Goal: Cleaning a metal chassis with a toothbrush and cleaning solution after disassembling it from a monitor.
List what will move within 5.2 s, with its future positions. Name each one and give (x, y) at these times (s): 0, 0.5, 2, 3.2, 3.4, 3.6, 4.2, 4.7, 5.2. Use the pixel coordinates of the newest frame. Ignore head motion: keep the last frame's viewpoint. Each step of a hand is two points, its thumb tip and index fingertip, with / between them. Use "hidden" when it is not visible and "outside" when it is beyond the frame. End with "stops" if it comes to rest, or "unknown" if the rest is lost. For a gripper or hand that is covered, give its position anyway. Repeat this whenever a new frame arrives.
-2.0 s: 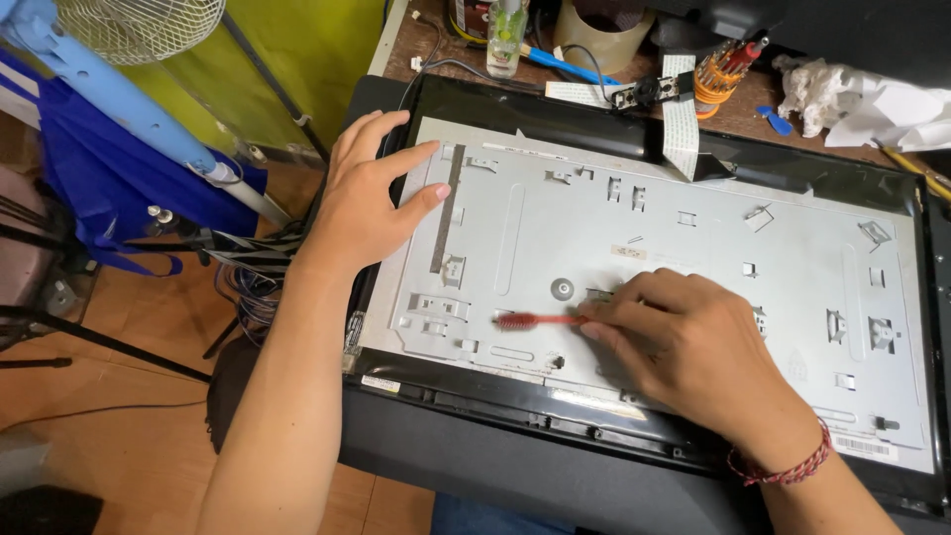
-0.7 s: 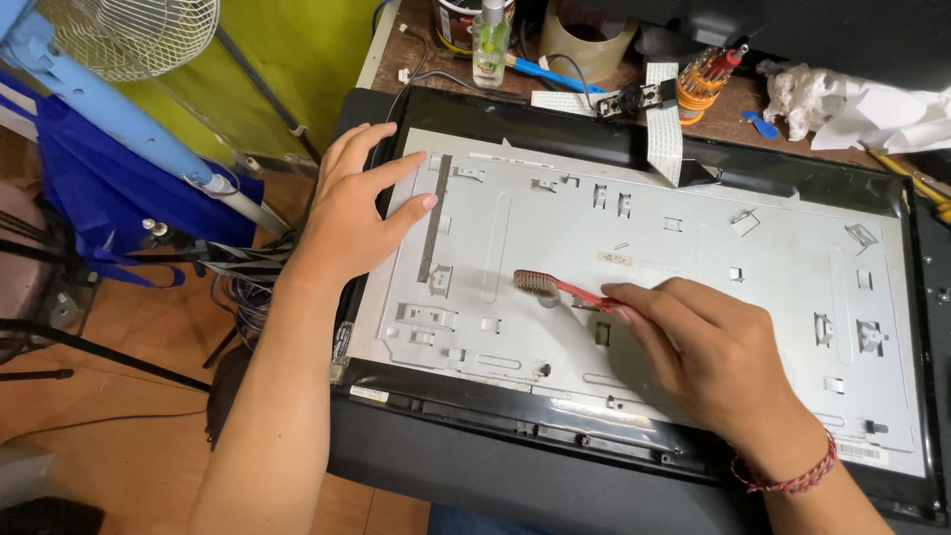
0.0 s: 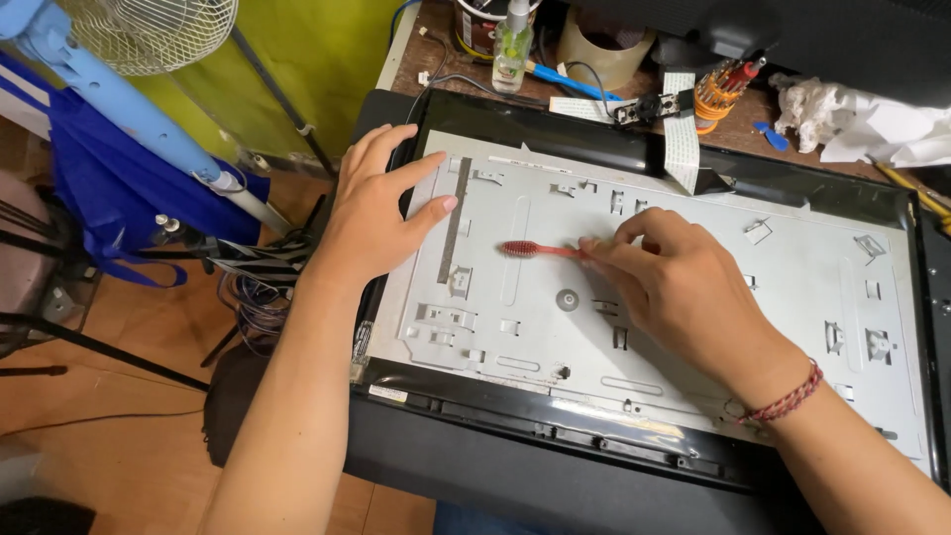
red toothbrush: (566, 253) (531, 209) (497, 158) (464, 264) (468, 252) (451, 309) (471, 346) (541, 310) (663, 274)
left hand: (447, 199)/(444, 158) (441, 199)/(439, 162) (410, 175)/(431, 157) (428, 184)/(438, 165) (429, 186)/(437, 166) (428, 184)/(440, 165) (430, 185)/(438, 165) (431, 186)/(441, 160) (421, 159)/(411, 215)
right hand: (593, 269)/(589, 250) (556, 221)/(552, 215) (521, 162)/(520, 158) (488, 265)/(494, 266) (491, 246)/(497, 250) (473, 302)/(485, 305) (496, 344)/(506, 345) (577, 325)/(558, 305) (706, 291)/(683, 284)

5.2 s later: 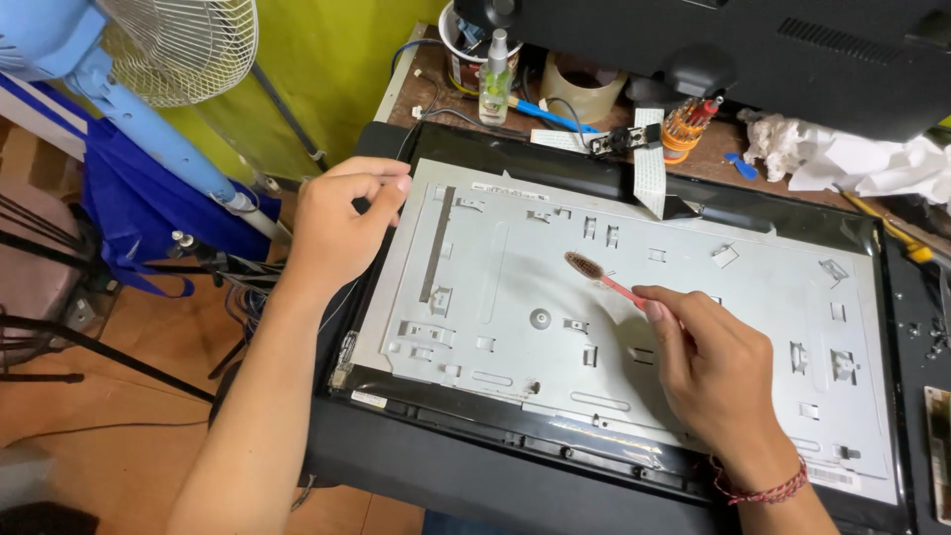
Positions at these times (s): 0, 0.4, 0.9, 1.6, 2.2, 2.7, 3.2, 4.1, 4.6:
red toothbrush: (621, 290) (643, 284) (641, 287) (722, 248) (757, 247) (700, 298) (702, 307) (650, 283) (582, 308)
small clear spray bottle with green label: (495, 86) (495, 86) (474, 61) hidden hidden (434, 223) (428, 214) (465, 248) (469, 244)
left hand: (402, 183)/(392, 232) (486, 88)/(453, 58) (489, 59)/(477, 69) (534, 305)/(580, 263) (600, 329)/(662, 288) (485, 222)/(467, 215) (477, 219)/(448, 223) (507, 247)/(495, 221) (499, 233)/(514, 200)
right hand: (659, 305)/(640, 299) (682, 303)/(659, 295) (681, 305)/(660, 301) (752, 274)/(742, 263) (788, 271)/(774, 261) (728, 308)/(712, 297) (731, 322)/(718, 310) (672, 299)/(661, 293) (612, 318)/(599, 311)

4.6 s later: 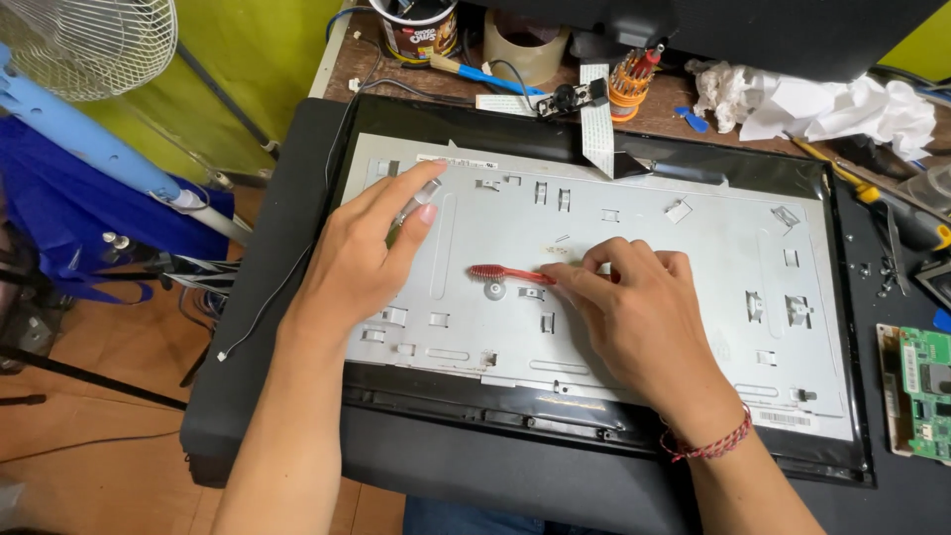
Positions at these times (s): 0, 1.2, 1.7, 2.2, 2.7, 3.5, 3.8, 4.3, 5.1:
red toothbrush: (532, 276) (496, 296) (469, 337) (481, 311) (528, 324) (575, 291) (567, 319) (579, 282) (565, 292)
small clear spray bottle with green label: (406, 217) (403, 217) (402, 216) (403, 219) (403, 217) (405, 212) (405, 212) (403, 218) (386, 211)
left hand: (430, 201)/(446, 166) (421, 207)/(433, 158) (420, 206)/(431, 157) (423, 209)/(431, 158) (422, 207)/(433, 158) (424, 204)/(434, 156) (425, 206)/(434, 154) (426, 206)/(432, 155) (413, 209)/(393, 195)
right hand: (562, 284)/(550, 277) (515, 298)/(505, 287) (488, 341)/(467, 325) (499, 319)/(484, 297) (551, 333)/(543, 319) (599, 301)/(592, 284) (595, 326)/(579, 308) (606, 291)/(600, 274) (584, 303)/(574, 286)

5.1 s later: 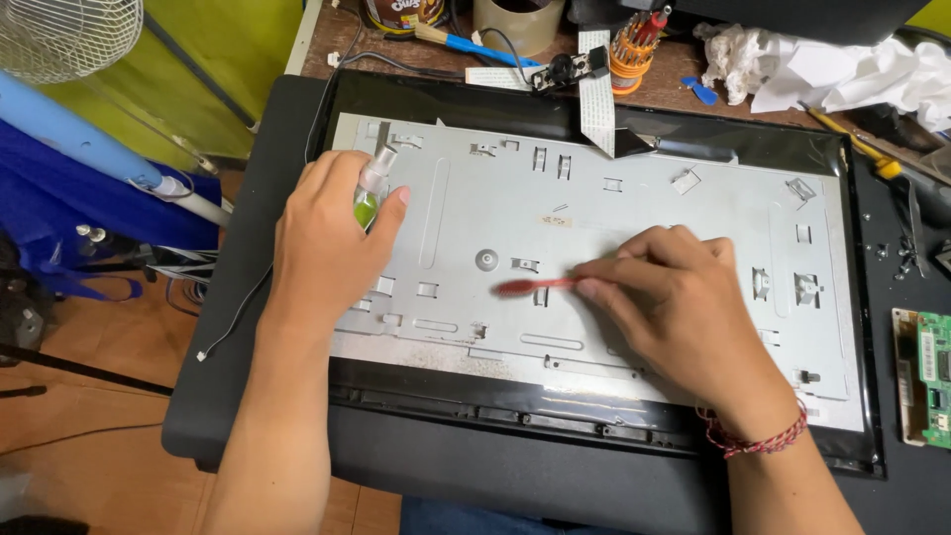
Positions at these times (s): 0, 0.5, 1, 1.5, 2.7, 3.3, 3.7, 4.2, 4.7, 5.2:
red toothbrush: (562, 282) (580, 315) (620, 285) (631, 320) (631, 325) (632, 306) (637, 272) (682, 235) (660, 291) (707, 275)
small clear spray bottle with green label: (369, 198) (353, 191) (350, 189) (346, 191) (365, 197) (364, 197) (361, 198) (361, 197) (361, 196) (372, 204)
left hand: (397, 195)/(376, 180) (382, 185)/(358, 182) (378, 185)/(347, 193) (377, 182)/(345, 196) (394, 190)/(367, 197) (393, 191)/(362, 200) (393, 189)/(363, 199) (393, 191)/(361, 202) (392, 190)/(363, 201) (412, 190)/(383, 198)
right hand: (583, 294)/(572, 275) (606, 318)/(590, 301) (645, 295)/(632, 279) (657, 323)/(638, 308) (646, 327)/(641, 318) (655, 309)/(647, 299) (661, 277)/(660, 266) (713, 240)/(711, 227) (696, 302)/(692, 291) (743, 288)/(745, 280)

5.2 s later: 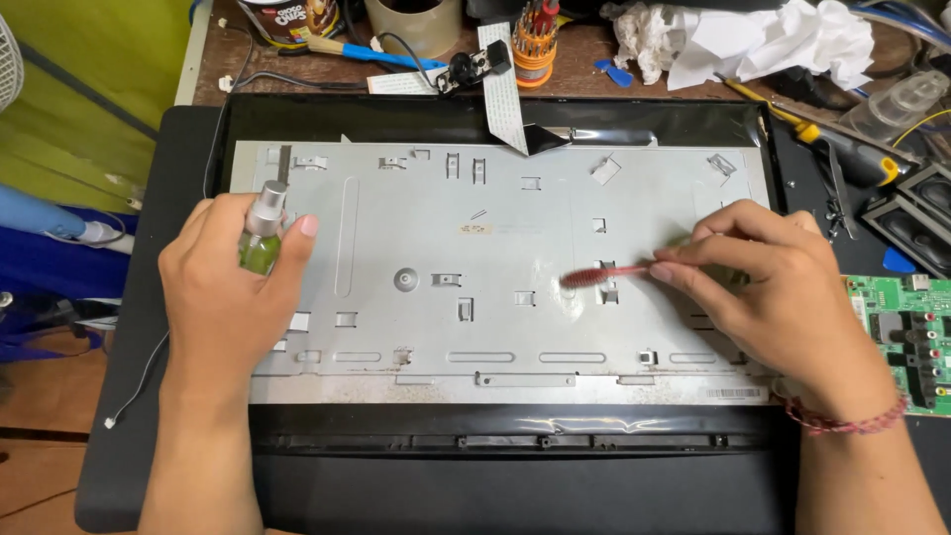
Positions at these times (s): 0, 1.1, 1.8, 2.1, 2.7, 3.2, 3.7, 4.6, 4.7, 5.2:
red toothbrush: (627, 270) (601, 293) (622, 319) (623, 325) (614, 331) (664, 324) (648, 342) (644, 317) (609, 319) (603, 346)
small clear spray bottle with green label: (260, 239) (267, 238) (279, 240) stops
left hand: (303, 220)/(275, 230) (308, 224)/(276, 229) (318, 227)/(283, 235) stops
right hand: (663, 280)/(665, 272) (632, 301)/(636, 291) (649, 324)/(644, 313) (646, 327)/(638, 316) (642, 331)/(641, 329) (699, 322)/(689, 316) (672, 339)/(668, 336) (669, 320)/(666, 310) (638, 323)/(635, 317) (630, 343)/(622, 332)

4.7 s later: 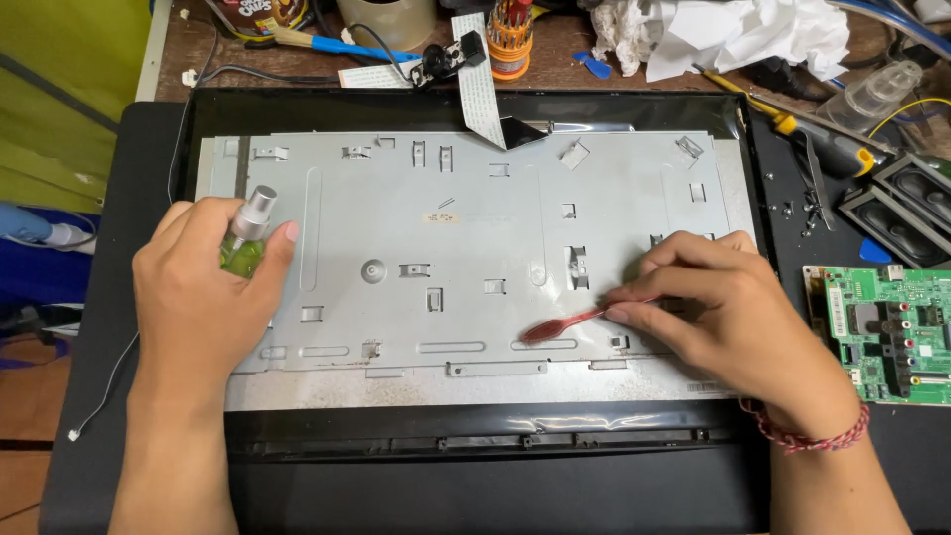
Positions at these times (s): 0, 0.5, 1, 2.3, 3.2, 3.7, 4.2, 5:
red toothbrush: (585, 315) (580, 342) (526, 341) (500, 348) (466, 340) (422, 375) (422, 377) (410, 372)
small clear spray bottle with green label: (244, 244) (244, 242) (239, 241) (243, 240) (238, 237) (230, 236) (231, 235) (220, 234)
left hand: (288, 228)/(251, 238) (287, 226)/(250, 239) (281, 224)/(246, 235) (282, 226)/(247, 240) (269, 224)/(238, 243) (259, 225)/(225, 240) (261, 223)/(225, 234) (248, 221)/(213, 236)
right hand: (614, 319)/(611, 312) (607, 339)/(598, 327) (553, 335)/(550, 324) (525, 342)/(537, 340) (507, 342)/(493, 329) (457, 379)/(462, 367) (461, 381)/(469, 378) (455, 367)/(447, 367)

